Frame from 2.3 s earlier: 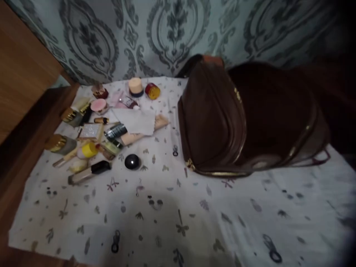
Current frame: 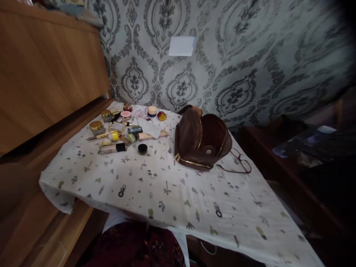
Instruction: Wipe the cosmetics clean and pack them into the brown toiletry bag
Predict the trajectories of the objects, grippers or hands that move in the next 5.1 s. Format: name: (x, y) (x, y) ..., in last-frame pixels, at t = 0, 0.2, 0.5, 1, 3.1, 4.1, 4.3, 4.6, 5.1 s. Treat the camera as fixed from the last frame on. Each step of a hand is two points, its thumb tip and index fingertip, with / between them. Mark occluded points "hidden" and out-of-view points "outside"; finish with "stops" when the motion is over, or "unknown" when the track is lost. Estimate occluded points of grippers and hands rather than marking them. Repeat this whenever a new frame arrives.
red cosmetic jar with rose-gold lid: (128, 108) (128, 108) (128, 108) (129, 108) (163, 146) stops
white wipe: (149, 128) (149, 128) (149, 128) (149, 128) hidden hidden hidden hidden (144, 120)

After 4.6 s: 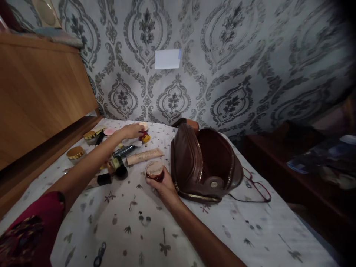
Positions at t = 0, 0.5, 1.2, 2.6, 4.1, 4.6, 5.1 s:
red cosmetic jar with rose-gold lid: (155, 172) (152, 173) hidden (145, 183) (141, 194) (144, 190) (147, 185)
white wipe: hidden (133, 140) (154, 190) (128, 192) (136, 195) (140, 193) (133, 183)
left hand: (143, 136)/(143, 132) (133, 141)/(131, 138) (148, 194)/(150, 194) (134, 179)/(133, 179) (136, 186)/(139, 186) (141, 200)/(144, 201) (132, 179)/(134, 178)
right hand: (146, 178)/(152, 167) (144, 181)/(151, 167) (137, 193)/(140, 186) (137, 193)/(143, 173) (133, 204)/(141, 188) (136, 198)/(147, 180) (140, 194)/(147, 178)

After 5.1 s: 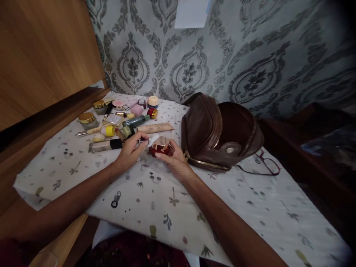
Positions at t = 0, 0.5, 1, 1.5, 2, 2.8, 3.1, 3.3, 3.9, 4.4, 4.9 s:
red cosmetic jar with rose-gold lid: (161, 148) (153, 151) (155, 151) (160, 154) (155, 151) (161, 151) (160, 153) (159, 154) (150, 153) (155, 154) (155, 154)
white wipe: (151, 139) (148, 140) (153, 143) (154, 145) (150, 142) (152, 148) (154, 145) (157, 150) (140, 151) (141, 156) (143, 156)
left hand: (147, 141)/(148, 141) (148, 140)/(152, 139) (158, 157)/(159, 140) (157, 154)/(161, 151) (155, 153)/(155, 140) (156, 153)/(157, 144) (156, 152)/(159, 148) (155, 150)/(158, 148) (147, 138)/(145, 144) (147, 140)/(139, 149) (146, 140)/(142, 150)
right hand: (155, 154)/(160, 143) (150, 163)/(150, 147) (149, 161)/(153, 143) (150, 160)/(154, 144) (149, 160)/(153, 146) (151, 156)/(156, 146) (151, 158)/(154, 145) (150, 159)/(152, 145) (147, 162)/(149, 144) (147, 160)/(153, 142) (149, 157)/(153, 144)

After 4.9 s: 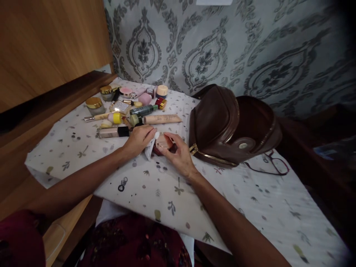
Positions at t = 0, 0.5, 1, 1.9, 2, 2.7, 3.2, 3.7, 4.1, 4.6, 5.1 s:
white wipe: (151, 145) (150, 145) (152, 143) (147, 147) (145, 138) (149, 137) (153, 139) (159, 141) (152, 139) (164, 142) (156, 139)
left hand: (156, 129)/(150, 139) (155, 130)/(155, 135) (156, 132)/(157, 136) (137, 148)/(151, 147) (137, 140)/(150, 138) (156, 139)/(156, 137) (154, 139)/(157, 139) (159, 143)/(165, 141) (155, 139)/(158, 137) (160, 147)/(167, 144) (157, 141)/(161, 139)
right hand: (157, 146)/(162, 134) (167, 138)/(167, 128) (167, 137)/(163, 130) (169, 135)/(165, 129) (168, 136)/(164, 129) (169, 137)/(164, 129) (165, 139)/(162, 131) (165, 139)/(167, 133) (167, 141)/(168, 128) (164, 144)/(168, 134) (164, 146)/(167, 130)

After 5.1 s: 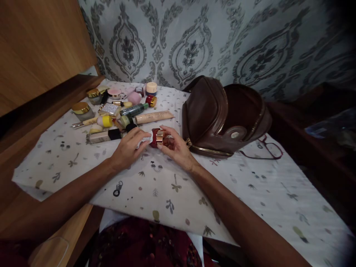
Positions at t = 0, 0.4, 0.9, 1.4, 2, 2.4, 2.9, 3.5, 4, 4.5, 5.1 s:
red cosmetic jar with rose-gold lid: (160, 138) (158, 139) (159, 140) (159, 138) (159, 144) (162, 145) (162, 144) (159, 143) stops
white wipe: (147, 139) (146, 139) (151, 139) (155, 142) (149, 141) (153, 141) (158, 145) (152, 139) (156, 142) (151, 139) (152, 138)
left hand: (149, 140)/(152, 138) (147, 140)/(151, 137) (150, 144)/(155, 139) (151, 149)/(158, 145) (148, 143)/(154, 139) (150, 146)/(157, 142) (154, 151)/(161, 148) (148, 144)/(156, 140) (152, 149)/(160, 144) (149, 144)/(156, 140) (150, 145)/(156, 141)
right hand: (156, 145)/(158, 127) (159, 142)/(160, 131) (158, 141)/(158, 127) (161, 140)/(160, 127) (161, 140)/(158, 130) (161, 136)/(158, 135) (162, 135)/(159, 135) (162, 137)/(159, 133) (162, 136)/(161, 134) (160, 140)/(159, 128) (159, 137)/(159, 130)

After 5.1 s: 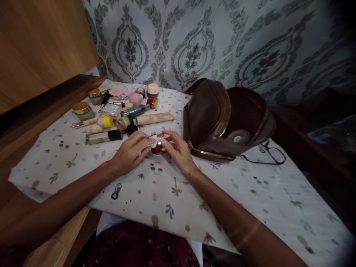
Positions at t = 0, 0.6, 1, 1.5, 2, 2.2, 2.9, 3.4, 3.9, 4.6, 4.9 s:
white wipe: (153, 140) (155, 144) (150, 140) (145, 139) (149, 138) (147, 140) (153, 142) (153, 144) (149, 142) (148, 140) (155, 143)
left hand: (150, 147)/(157, 143) (152, 149)/(158, 146) (147, 145)/(153, 141) (145, 140)/(150, 136) (148, 143)/(153, 140) (147, 144)/(151, 142) (151, 150)/(159, 146) (150, 150)/(158, 146) (145, 146)/(155, 140) (146, 144)/(153, 140) (150, 151)/(159, 147)
right hand: (160, 139)/(160, 131) (161, 140)/(158, 134) (158, 138)/(156, 133) (156, 133)/(152, 128) (156, 135)/(152, 131) (156, 133)/(153, 132) (154, 133)/(151, 141) (157, 138)/(151, 134) (156, 135)/(151, 133) (156, 136)/(151, 131) (157, 133)/(154, 133)

